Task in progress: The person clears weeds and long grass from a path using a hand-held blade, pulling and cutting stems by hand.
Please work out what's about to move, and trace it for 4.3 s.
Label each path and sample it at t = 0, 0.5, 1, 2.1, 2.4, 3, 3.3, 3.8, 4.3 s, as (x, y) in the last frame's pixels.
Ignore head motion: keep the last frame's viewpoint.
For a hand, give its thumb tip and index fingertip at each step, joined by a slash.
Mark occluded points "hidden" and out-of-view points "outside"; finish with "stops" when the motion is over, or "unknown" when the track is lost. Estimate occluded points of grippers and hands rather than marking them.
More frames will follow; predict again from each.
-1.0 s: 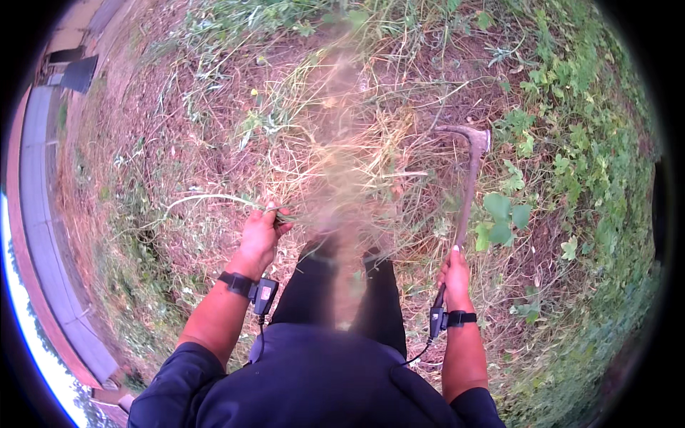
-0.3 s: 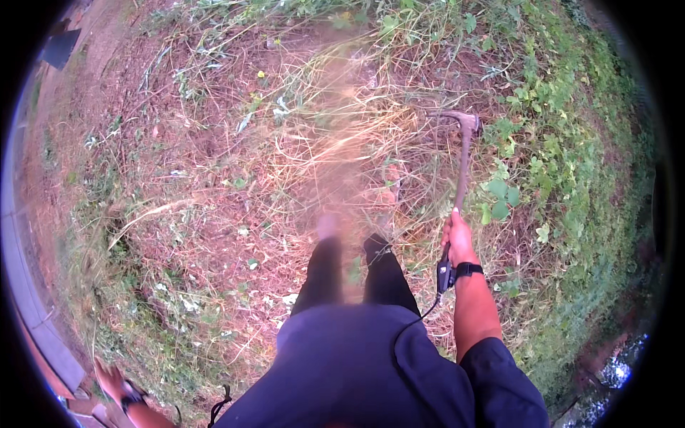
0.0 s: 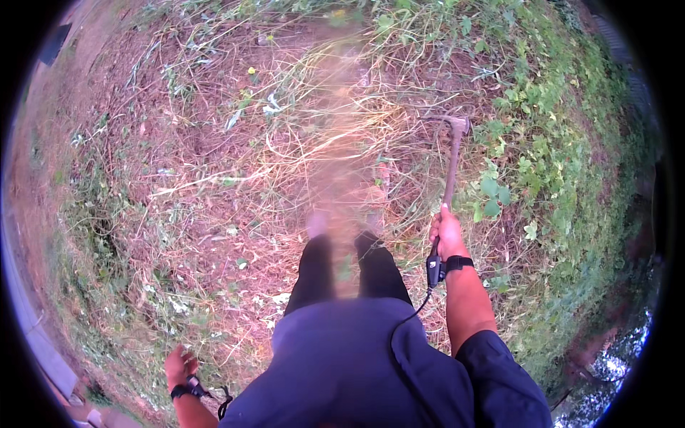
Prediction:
hand hoe with wooden handle: (453, 168) (462, 190) (463, 218) (488, 246) (494, 239) (543, 142) (535, 122) (547, 101) (535, 81)
left hand: (178, 346)/(183, 349) (158, 270)/(165, 271) (122, 263)/(136, 262) (223, 89)/(222, 94) (246, 77)/(244, 84) (304, 75)/(303, 81) (375, 71)/(365, 75) (407, 74)/(396, 79) (390, 59)/(384, 64)
right hand: (445, 204)/(438, 216) (455, 230)/(452, 241) (462, 254)/(459, 264) (473, 270)/(463, 280) (479, 263)/(472, 273) (535, 169)/(530, 179) (535, 152)/(532, 161) (549, 129)/(547, 138) (541, 112)/(541, 120)

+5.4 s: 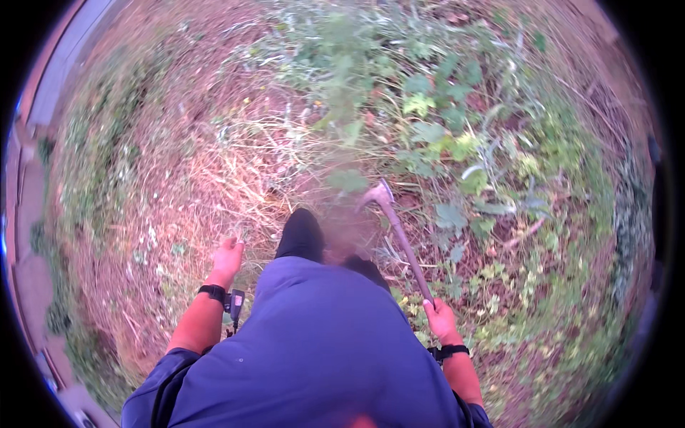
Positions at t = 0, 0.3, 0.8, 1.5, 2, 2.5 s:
hand hoe with wooden handle: (407, 246) (406, 232) (357, 195) (344, 178) (355, 181) (359, 188)
left hand: (241, 242)/(235, 238) (251, 265)/(245, 264) (241, 275)/(242, 277) (268, 320)/(269, 322) (259, 329)/(262, 330) (249, 302)/(251, 303)
right hand: (426, 302)/(428, 307) (436, 285)/(439, 293) (399, 236)/(408, 242) (399, 198)/(411, 203) (402, 202)/(414, 208) (399, 212)/(411, 216)

